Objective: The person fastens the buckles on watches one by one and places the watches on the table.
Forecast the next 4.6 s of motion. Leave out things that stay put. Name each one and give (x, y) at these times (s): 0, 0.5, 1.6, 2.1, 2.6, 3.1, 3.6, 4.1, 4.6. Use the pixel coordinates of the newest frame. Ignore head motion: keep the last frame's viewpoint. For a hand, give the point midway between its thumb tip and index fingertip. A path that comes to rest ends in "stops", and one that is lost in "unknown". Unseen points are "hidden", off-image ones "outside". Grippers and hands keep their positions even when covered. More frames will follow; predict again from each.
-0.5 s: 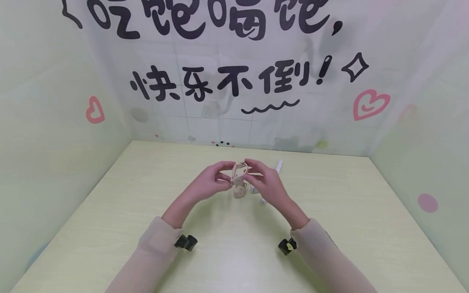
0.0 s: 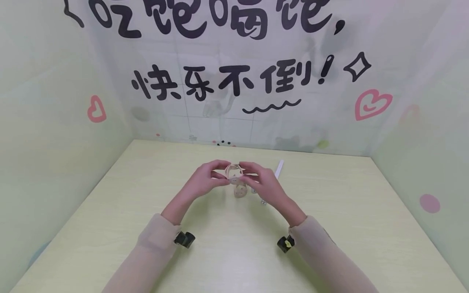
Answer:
beige watch: (234, 173) (230, 175) (224, 189) stops
white watch: (278, 173) (278, 173) (278, 173) (278, 173) (278, 173) (278, 173) (272, 183) stops
left hand: (224, 172) (221, 173) (216, 187) (216, 185) (224, 178) (236, 179) (237, 182) (235, 184) (240, 184)
right hand: (233, 171) (228, 173) (223, 188) (229, 180) (247, 170) (261, 168) (271, 172) (269, 179) (270, 174)

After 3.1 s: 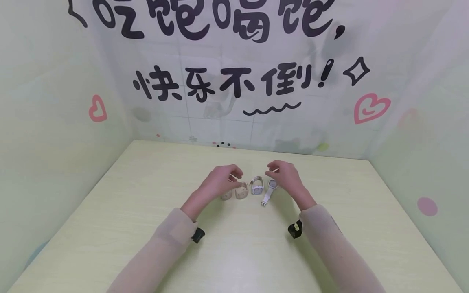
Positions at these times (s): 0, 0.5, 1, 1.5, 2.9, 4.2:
white watch: (273, 185) (273, 184) (274, 184) (272, 183) (264, 166) (262, 177)
left hand: (236, 181) (237, 183) (235, 185) (240, 186) (253, 174) (235, 154)
right hand: (261, 170) (270, 174) (269, 181) (270, 176) (264, 151) (253, 161)

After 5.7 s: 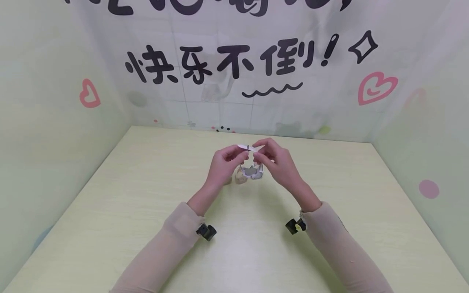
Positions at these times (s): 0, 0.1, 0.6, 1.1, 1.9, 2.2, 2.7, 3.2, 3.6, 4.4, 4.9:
left hand: (241, 152) (242, 153) (245, 157) (237, 150) (230, 146) (230, 148) (238, 156) (241, 161) stops
right hand: (247, 151) (247, 151) (245, 153) (243, 153) (245, 155) (246, 155) (246, 156) (244, 156) (249, 156) (246, 160) (244, 161)

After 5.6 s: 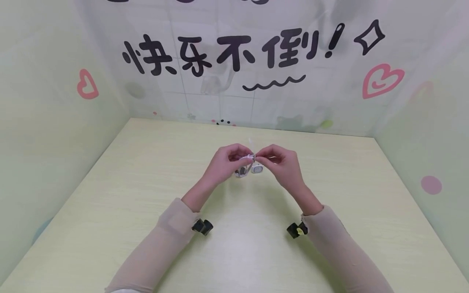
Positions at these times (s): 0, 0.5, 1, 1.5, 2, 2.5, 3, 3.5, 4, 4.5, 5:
white watch: (245, 164) (247, 165) (245, 164) (246, 162) (246, 163) (247, 163) (248, 164) (249, 164) (251, 166) (249, 164) (255, 163)

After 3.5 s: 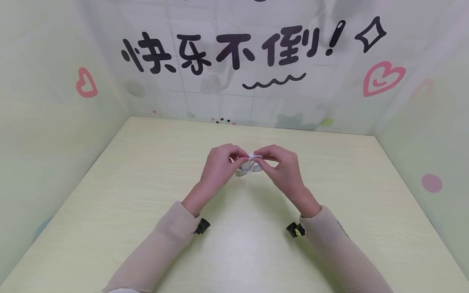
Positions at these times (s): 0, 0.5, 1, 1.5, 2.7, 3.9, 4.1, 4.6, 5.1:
white watch: (248, 164) (250, 165) (248, 163) (254, 162) (252, 164) (251, 158) (252, 158) (256, 155) (264, 153)
left hand: (242, 159) (242, 158) (237, 158) (239, 155) (242, 160) (238, 153) (238, 152) (242, 154) (251, 152)
right hand: (248, 157) (245, 159) (242, 159) (248, 156) (249, 158) (250, 157) (250, 157) (255, 153) (263, 150)

